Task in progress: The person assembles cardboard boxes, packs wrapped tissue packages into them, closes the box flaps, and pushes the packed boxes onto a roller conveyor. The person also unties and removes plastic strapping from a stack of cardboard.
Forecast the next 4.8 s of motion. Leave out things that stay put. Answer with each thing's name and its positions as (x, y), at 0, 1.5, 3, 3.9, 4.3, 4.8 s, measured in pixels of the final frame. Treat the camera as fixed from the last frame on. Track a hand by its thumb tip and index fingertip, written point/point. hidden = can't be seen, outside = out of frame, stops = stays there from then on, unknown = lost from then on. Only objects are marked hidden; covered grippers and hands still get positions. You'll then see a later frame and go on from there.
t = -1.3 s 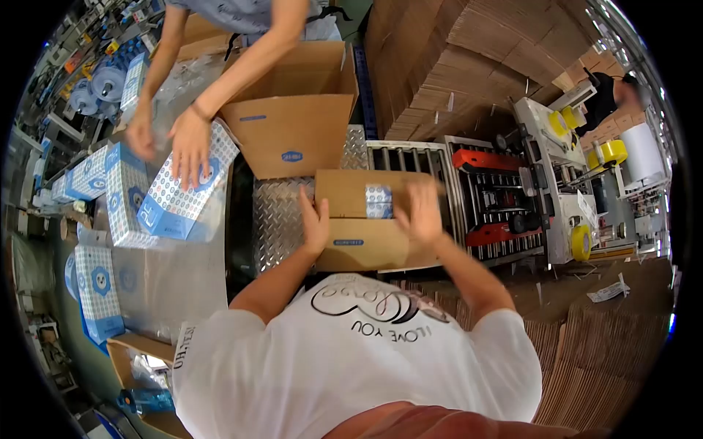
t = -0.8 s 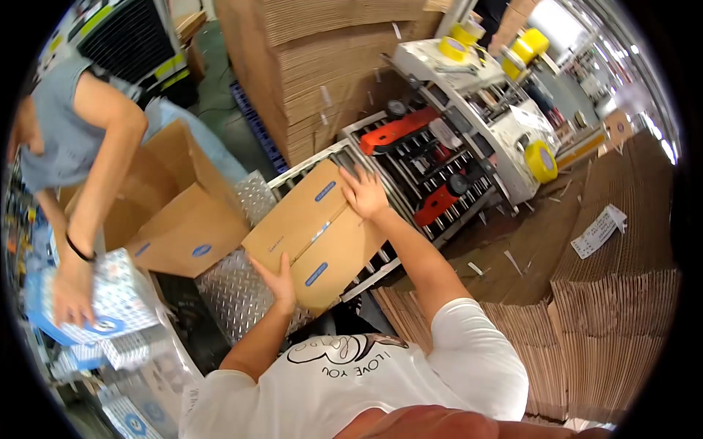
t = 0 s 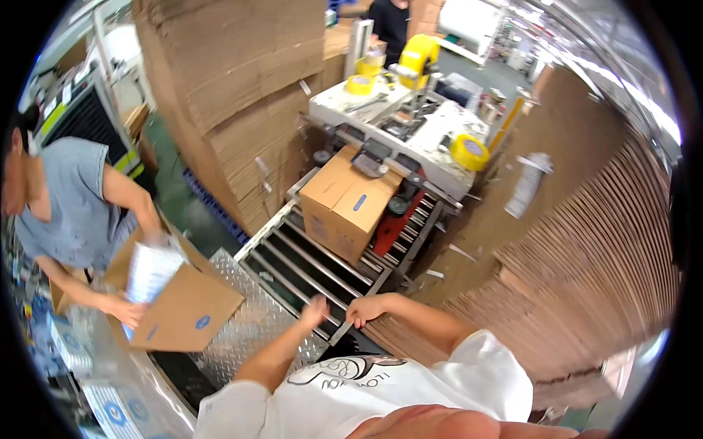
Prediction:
brown cardboard box: hidden hidden (228, 341) (207, 346) (234, 332) (252, 352)
left hand: (320, 296)/(326, 298) (278, 372)/(237, 340) (244, 357)/(217, 334) (164, 381)/(149, 373) (177, 396)/(185, 379) (205, 386)/(192, 373)

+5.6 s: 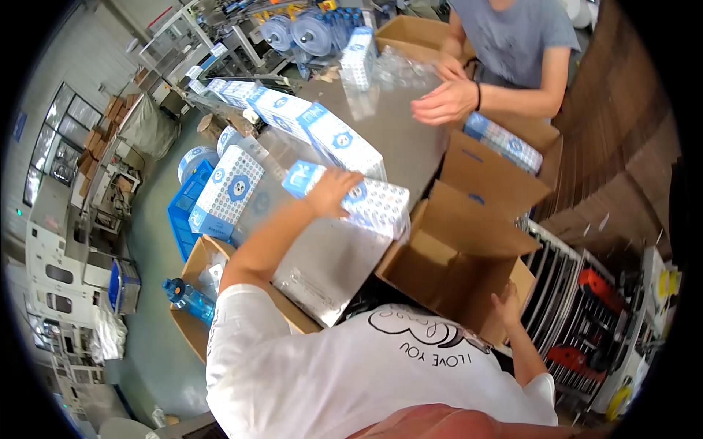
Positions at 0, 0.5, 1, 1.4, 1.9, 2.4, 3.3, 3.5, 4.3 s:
brown cardboard box: (459, 263) (437, 246) stops
blue and white tissue pack: (351, 200) (240, 193) (194, 175) (223, 191) (241, 183) (425, 260) hidden hidden hidden
blue and white tissue pack: hidden (207, 111) (207, 111) (260, 126) (330, 165) (409, 159) (418, 258) (418, 258) hidden
blue and white tissue pack: hidden hidden (163, 129) (163, 129) (163, 129) (163, 129) (297, 143) (259, 182) (230, 159)
blue and white tissue pack: hidden hidden hidden (241, 96) (241, 96) (241, 96) (241, 96) (241, 96) (391, 208)
left hand: (343, 213)/(357, 174) (289, 215)/(281, 176) (251, 195)/(268, 183) (262, 209)/(277, 196) (271, 203)/(287, 191) (442, 283)/(474, 251) (324, 207)/(314, 192) (288, 206)/(280, 167) (227, 179)/(239, 168)
right hand: (493, 296)/(509, 279) (334, 196)/(325, 185) (253, 187)/(266, 148) (287, 132)/(280, 112) (338, 170)/(339, 130) (464, 192)/(461, 112) (319, 166)/(326, 129) (306, 195)/(285, 158) (350, 189)/(335, 151)

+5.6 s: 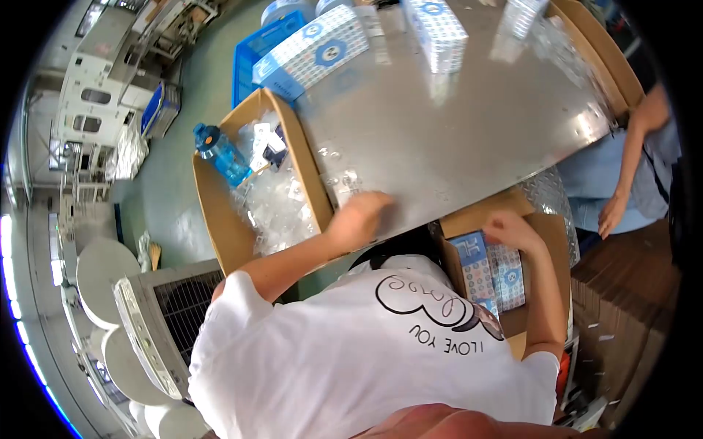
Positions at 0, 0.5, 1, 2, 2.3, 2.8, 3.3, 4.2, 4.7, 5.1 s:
brown cardboard box: (507, 269) (507, 269) (507, 269) (507, 269) (507, 269) (507, 269) (507, 269) (507, 296) (533, 349) (535, 356)
blue and white tissue pack: (436, 31) (436, 31) (436, 31) (473, 107) (408, 133) (326, 36) (565, 281) (471, 299) (471, 299) hidden
blue and white tissue pack: hidden hidden hidden (428, 8) (417, 11) (464, 107) (658, 224) (546, 320) stops
left hand: (374, 215)/(389, 200) (285, 175)/(281, 158) (335, 154)/(335, 148) (456, 121)/(495, 101) (414, 159)/(434, 128) (296, 53)/(321, 46) (509, 257)/(548, 216) (514, 245)/(532, 222) (536, 307)/(555, 282) (534, 306)/(541, 297)
right hand: (483, 233)/(483, 229) (339, 194)/(328, 166) (418, 160)/(417, 149) (539, 155)/(534, 150) (446, 30)/(451, 8) (467, 131)/(486, 86) unknown

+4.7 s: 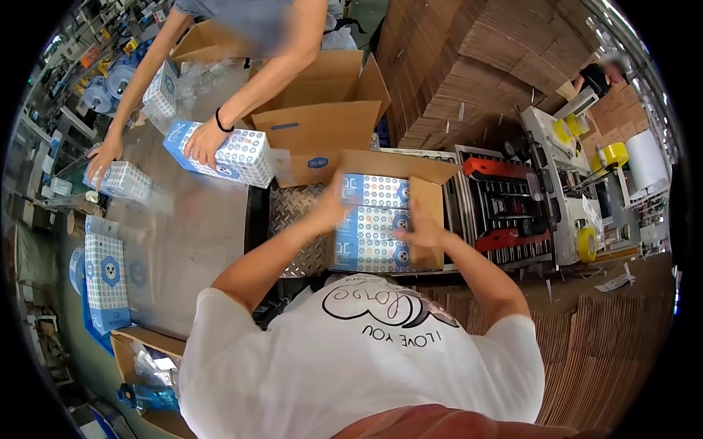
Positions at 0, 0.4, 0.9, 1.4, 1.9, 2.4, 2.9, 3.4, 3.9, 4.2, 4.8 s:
brown cardboard box: (387, 214) (395, 213) (399, 204) (503, 174) (533, 204) (533, 204) (533, 204) (533, 204) hidden hidden hidden
left hand: (353, 202)/(340, 177) (356, 203)/(357, 193) (346, 199)/(337, 179) (456, 184)/(437, 165) (423, 239)/(419, 239) (350, 264)/(345, 260) (326, 257)/(322, 253) (303, 254)/(298, 250) (300, 256)/(294, 251) (379, 256)/(382, 235) (312, 208)/(302, 194)
right hand: (398, 235)/(414, 198) (408, 234)/(407, 189) (427, 211)/(437, 194) (479, 178)/(488, 166) (458, 247)/(453, 249) unknown

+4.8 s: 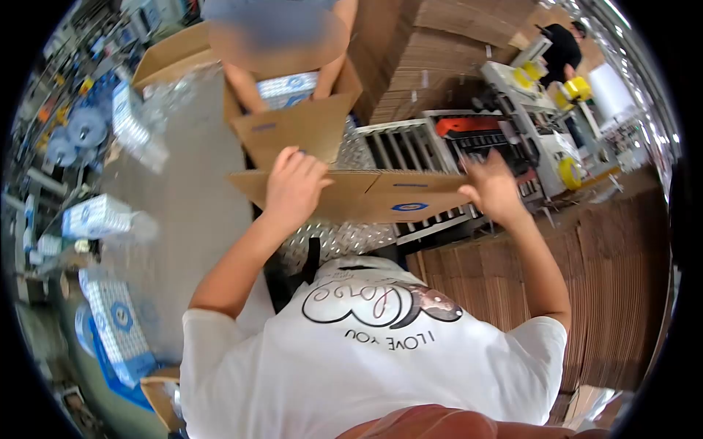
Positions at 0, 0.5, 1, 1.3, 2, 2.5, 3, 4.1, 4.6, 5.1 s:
brown cardboard box: (357, 195) (374, 184) (414, 156) (431, 156) (344, 168) (473, 167) (394, 175) (169, 302) stops
blue and white tissue pack: hidden hidden hidden hidden hidden hidden hidden (103, 233) (158, 273) (163, 316)
blue and white tissue pack: hidden hidden hidden hidden hidden hidden hidden (57, 256) (57, 256) (109, 224)
left hand: (328, 182)/(317, 170) (271, 172)/(217, 171) (364, 203)/(352, 175) (369, 192)/(351, 181) (238, 183)/(224, 175) (300, 168)/(299, 174) (325, 213)/(298, 197) (238, 291)/(207, 278) (167, 309)/(150, 304) (185, 320)/(154, 292)
right hand: (466, 181)/(473, 161) (450, 167)/(470, 167) (418, 213)/(402, 199) (402, 173)/(396, 139) (382, 192)/(380, 206) (350, 231)/(340, 228) (424, 200)/(434, 180) (114, 235)/(98, 212) (208, 235)/(176, 227) (119, 227)/(98, 219)

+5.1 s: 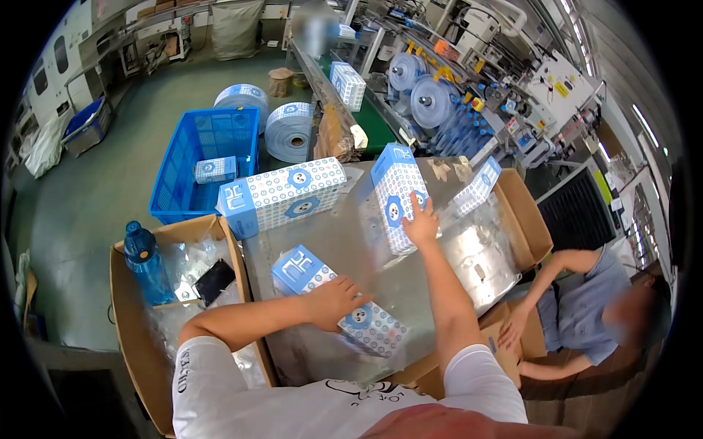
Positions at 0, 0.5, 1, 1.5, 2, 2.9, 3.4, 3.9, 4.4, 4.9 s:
blue and white tissue pack: (338, 302) (361, 315) (427, 429) hidden hidden hidden hidden hidden hidden hidden
blue and white tissue pack: (401, 198) (424, 296) (495, 409) (423, 416) hidden hidden hidden hidden hidden hidden
blue and white tissue pack: (347, 85) (347, 85) (347, 85) (347, 85) (398, 193) (306, 211) (377, 253) (392, 431) (380, 404) hidden
blue and white tissue pack: hidden hidden (410, 116) (410, 116) (410, 116) (411, 206) (453, 353) (534, 417) (427, 392) (415, 404)
left hand: (340, 330)/(369, 296) (360, 333)/(385, 308) (417, 437)/(444, 426) (411, 407)/(398, 407) (341, 358)/(341, 350) (288, 243)/(288, 214) (365, 258)/(387, 251) (393, 433)/(409, 424) (389, 361)/(392, 348) (253, 377)/(237, 362)
right hand: (404, 218)/(413, 190) (422, 302)/(445, 262) (478, 421)/(510, 388) (401, 390)/(400, 385) (403, 215)/(419, 194) (411, 236)/(423, 208) (422, 308)/(437, 273) (467, 419)/(501, 394) (412, 383)/(418, 361) (403, 383)/(406, 367)

